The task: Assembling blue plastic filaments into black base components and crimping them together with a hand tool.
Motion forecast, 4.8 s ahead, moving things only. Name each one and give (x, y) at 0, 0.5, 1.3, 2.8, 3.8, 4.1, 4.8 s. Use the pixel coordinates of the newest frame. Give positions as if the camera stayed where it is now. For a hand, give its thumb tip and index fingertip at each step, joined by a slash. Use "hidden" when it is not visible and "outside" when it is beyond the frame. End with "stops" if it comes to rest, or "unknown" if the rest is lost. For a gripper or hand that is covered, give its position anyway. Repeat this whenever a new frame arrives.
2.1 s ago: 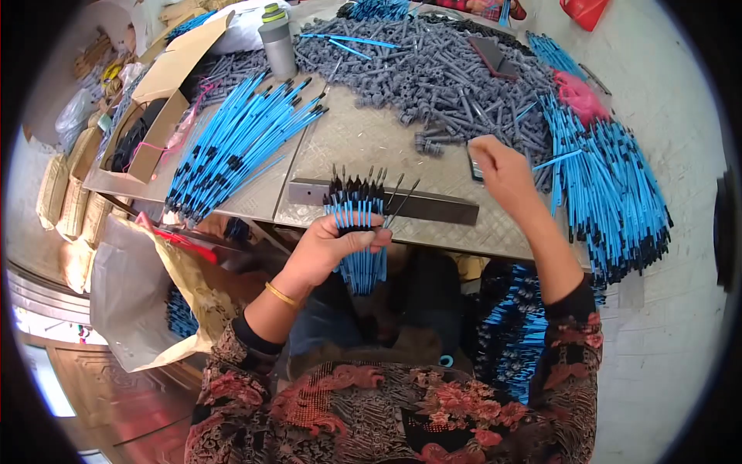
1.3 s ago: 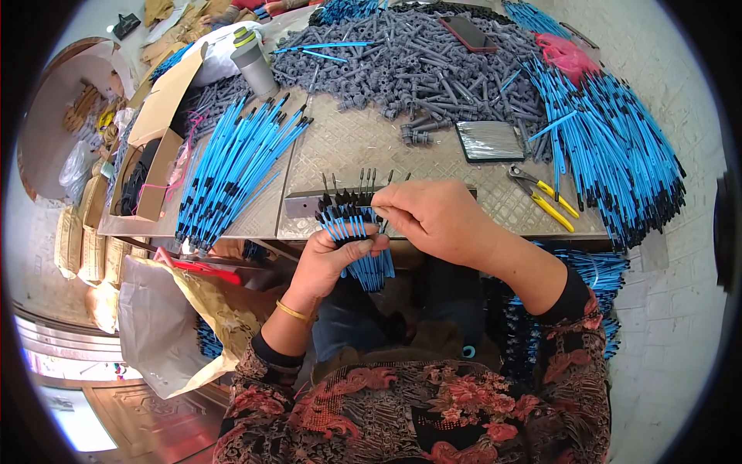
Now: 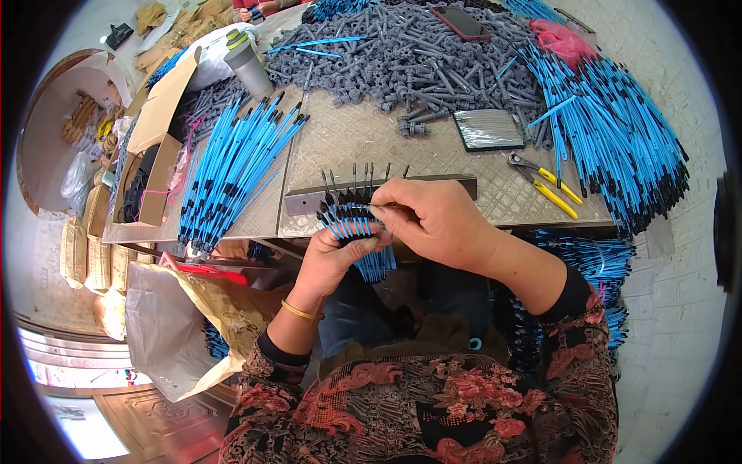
thin metal wire: (364, 206) (365, 209) (355, 219) (354, 218) (364, 232) (364, 235) (365, 246)
left hand: (372, 243)/(379, 228) (371, 246)/(378, 231) (374, 251)/(381, 237) (370, 245)/(380, 234) (369, 253)/(378, 243) stops
right hand: (385, 215)/(385, 206) (379, 218)/(375, 206) (369, 228)/(368, 215) (410, 201)/(405, 192) (390, 213)/(381, 201) (378, 215)/(368, 204) (379, 223)/(364, 207)

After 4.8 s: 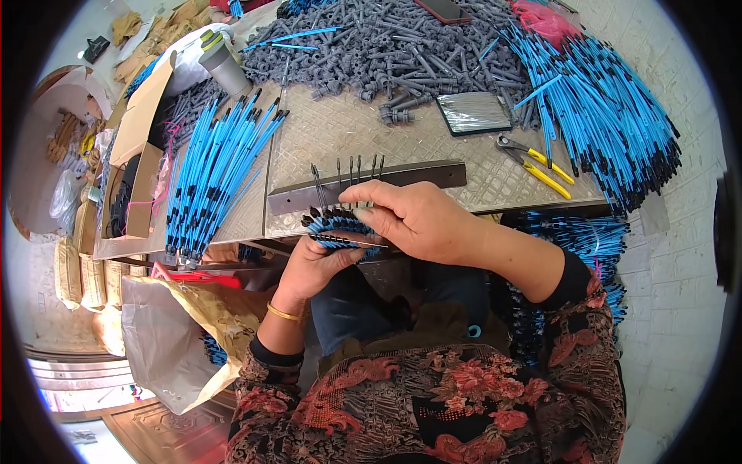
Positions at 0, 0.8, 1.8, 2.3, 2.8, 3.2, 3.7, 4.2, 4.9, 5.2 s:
bundle of blue ribs with black tips: (340, 227) (337, 229) (338, 227) (346, 228) (344, 237) (341, 236) (341, 239) (353, 235) (359, 229) (353, 228)
thin metal wire: hidden hidden hidden hidden hidden hidden hidden hidden (376, 212) (327, 193)
left hand: (360, 254)/(369, 241) (363, 259)/(374, 245) (365, 254)/(371, 242) (368, 258)/(378, 243) (364, 260)/(374, 244) (362, 260)/(372, 244) (362, 256)/(372, 242) (375, 259)/(386, 248) (373, 251)/(384, 239) (370, 245)/(382, 236)
right hand: (366, 217)/(350, 201) (365, 225)/(344, 213) (350, 217)/(342, 205) (348, 214)/(332, 203) (351, 222)/(328, 213) (348, 222)/(328, 214) (344, 225)/(336, 215) (338, 212)/(336, 202) (372, 198)/(374, 191) (369, 193)/(367, 187)

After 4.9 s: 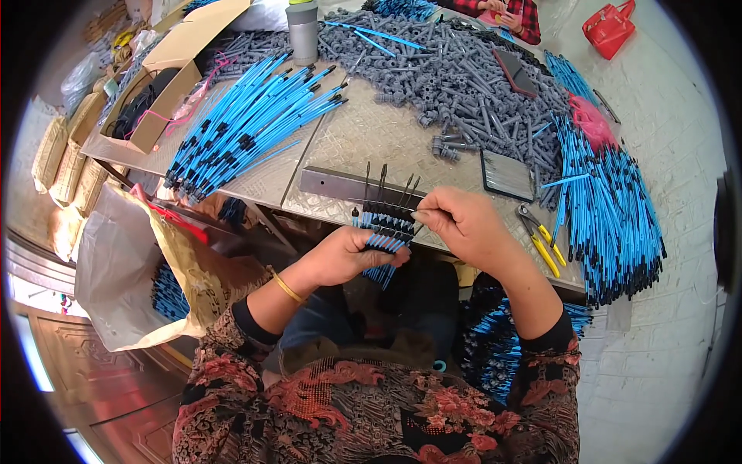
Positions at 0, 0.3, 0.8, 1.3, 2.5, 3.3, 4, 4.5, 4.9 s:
bundle of blue ribs with black tips: (385, 237) (381, 234) (380, 237) (373, 227) (376, 232) (379, 229) stops
thin metal wire: (417, 229) (380, 193) (379, 197) (401, 210) (377, 197) stops
left hand: (390, 261)/(404, 254) (392, 255)/(405, 251) (390, 258)/(402, 254) (380, 253)/(394, 248) (383, 254)/(397, 248) (383, 248)/(396, 242) unknown
right hand: (420, 214)/(423, 209) (420, 209)/(418, 204) (413, 230)/(421, 224) (415, 228)/(420, 225) (514, 176)/(516, 175) (482, 202)/(480, 195) (510, 167)/(512, 164) (466, 206)/(462, 197) (462, 203)/(455, 194)

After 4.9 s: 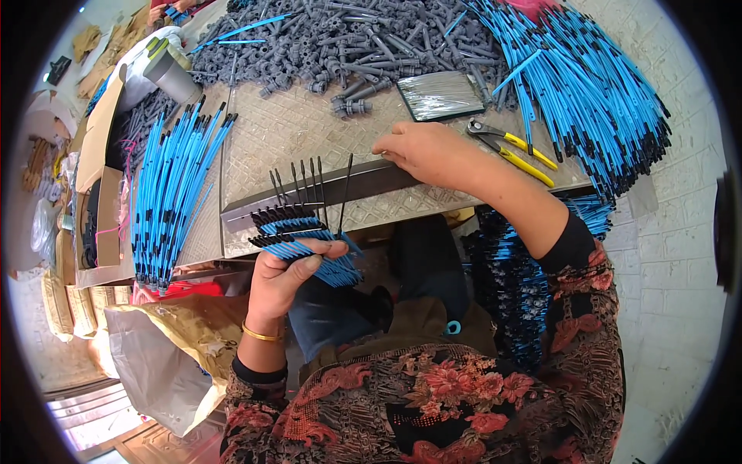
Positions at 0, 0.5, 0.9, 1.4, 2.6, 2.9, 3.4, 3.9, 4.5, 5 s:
bundle of blue ribs with black tips: (298, 240) (300, 240) (300, 239) (291, 239) (292, 254) (291, 236) (331, 350) (345, 352) (323, 313) (329, 288)
thin metal wire: (290, 233) (295, 236) (295, 235) (289, 235) (272, 240) (279, 235) (319, 364) (346, 355) hidden hidden
thin metal wire: (281, 209) (287, 209) (281, 210) (274, 207) (272, 218) (270, 206) (319, 354) (338, 332) (302, 264) (301, 237)
left hand: (314, 261)/(326, 246) (317, 261)/(330, 249) (318, 262)/(328, 249) (307, 262)/(319, 249) (303, 281)/(315, 268) (294, 269)/(309, 255) (339, 399)/(351, 386) (334, 382)/(331, 364) (320, 306)/(321, 283) (257, 268)/(250, 244)
right hand: (392, 157)/(382, 150) (359, 157)/(348, 150) (339, 159)/(332, 153) (318, 164)/(314, 160) (304, 187)/(305, 176) (321, 191)/(303, 178) (375, 289)/(354, 287) (377, 363)/(346, 335) (318, 313)/(319, 303) (315, 288)/(317, 290)

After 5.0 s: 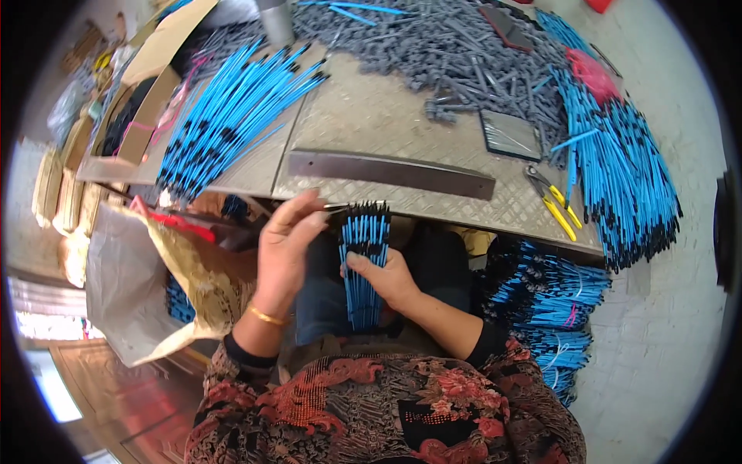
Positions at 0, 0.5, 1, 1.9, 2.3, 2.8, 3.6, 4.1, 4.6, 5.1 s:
bundle of blue ribs with black tips: (364, 262) (382, 268) (369, 271) (352, 263) stops
grey plastic tube fitting: hidden (438, 102) (355, 140) (311, 204) (310, 201) (317, 203) (322, 204) (327, 215) (332, 214) (332, 208)
thin metal wire: (357, 205) (381, 221) (368, 219) hidden hidden hidden hidden hidden hidden hidden
left hand: (315, 214)/(314, 190) (428, 107)/(437, 98) (349, 125)/(360, 117) (299, 192)/(317, 184) (313, 213)/(321, 192) (322, 221)/(328, 195) (325, 226)/(326, 193) (326, 232)/(334, 201) (323, 217)/(336, 191) (340, 224)/(340, 197)
right hand: (353, 257)/(350, 261) (370, 264)/(364, 269) (358, 266)/(352, 268) (337, 259)/(335, 260) (335, 259)/(334, 258) (339, 256)/(336, 260) (346, 249)/(336, 266) (350, 249)/(328, 266) (350, 255)/(333, 265) (360, 254)/(352, 248)

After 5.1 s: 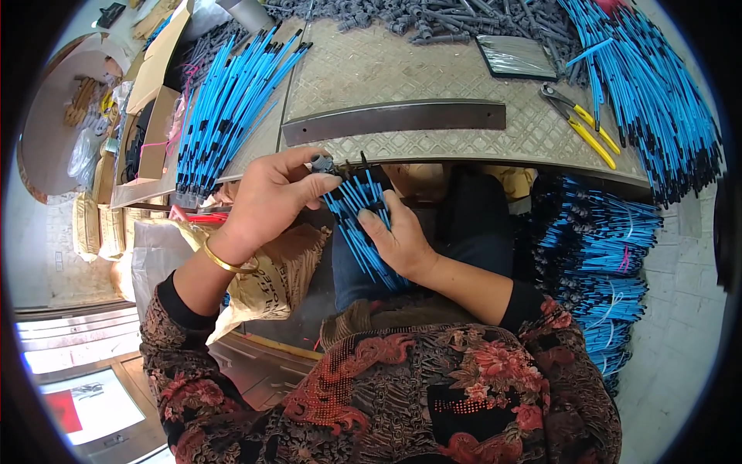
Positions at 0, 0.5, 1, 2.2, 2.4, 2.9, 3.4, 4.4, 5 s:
bundle of blue ribs with black tips: (363, 225) (368, 223) (366, 223) (357, 231) (363, 226) (373, 240) (362, 232) (342, 234) (335, 239)
grey plastic tube fitting: (323, 167) (324, 169) (324, 168) (313, 174) (315, 175) (336, 187) (328, 180) (281, 194) (278, 203)
left hand: (332, 181)/(331, 154) (329, 189)/(336, 164) (336, 184)/(340, 164) (324, 190)/(335, 169) (323, 188)/(335, 153) (346, 189)/(350, 179) (348, 184)/(347, 174) (292, 198)/(306, 182) (287, 204)/(300, 189)
right hand: (365, 209)/(362, 205) (359, 202)/(341, 217) (371, 214)/(371, 202) (367, 217)/(371, 204) (362, 210)/(362, 208) (373, 223)/(381, 217) (376, 231)/(370, 183) (341, 221)/(350, 214) (337, 233)/(348, 226)

